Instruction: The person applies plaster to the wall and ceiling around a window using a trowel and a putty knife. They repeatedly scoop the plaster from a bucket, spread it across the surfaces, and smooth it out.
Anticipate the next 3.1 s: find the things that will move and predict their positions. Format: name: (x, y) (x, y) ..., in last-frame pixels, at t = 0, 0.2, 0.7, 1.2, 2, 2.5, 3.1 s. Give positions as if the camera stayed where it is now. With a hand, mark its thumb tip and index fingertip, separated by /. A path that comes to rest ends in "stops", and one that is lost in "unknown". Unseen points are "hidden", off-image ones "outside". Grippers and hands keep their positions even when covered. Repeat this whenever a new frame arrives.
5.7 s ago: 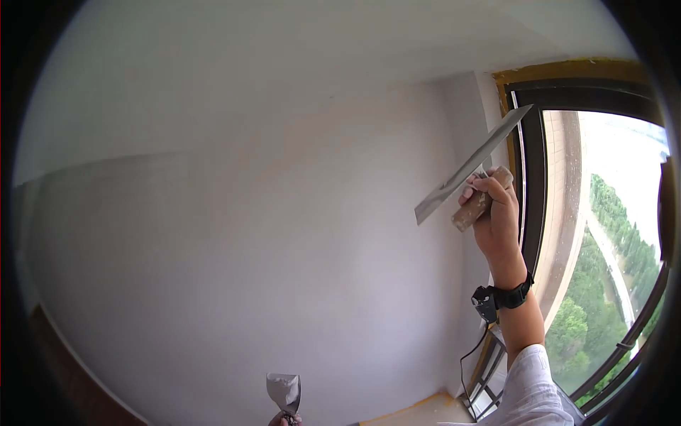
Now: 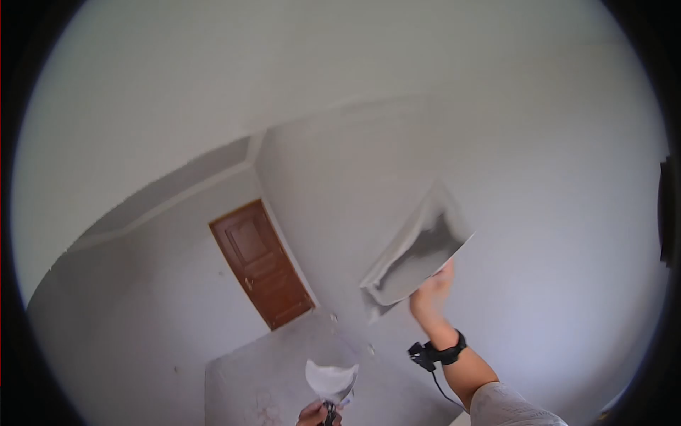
rectangular plastering trowel with wooden handle: (418, 253) (438, 296) (491, 331) (554, 296) hidden hidden hidden
putty knife with black handle: (331, 388) (352, 317) (478, 304) (471, 287) (536, 224) (414, 280) (554, 361)
left hand: (325, 409)/(333, 404) (343, 336)/(354, 333) (449, 317)/(463, 306) (448, 299)/(459, 290) (508, 227)/(523, 224) (398, 284)/(410, 279) (538, 375)/(547, 362)
right hand: (424, 257)/(426, 244) (439, 293)/(428, 293) (488, 313)/(476, 312) (560, 292)/(549, 285) unknown

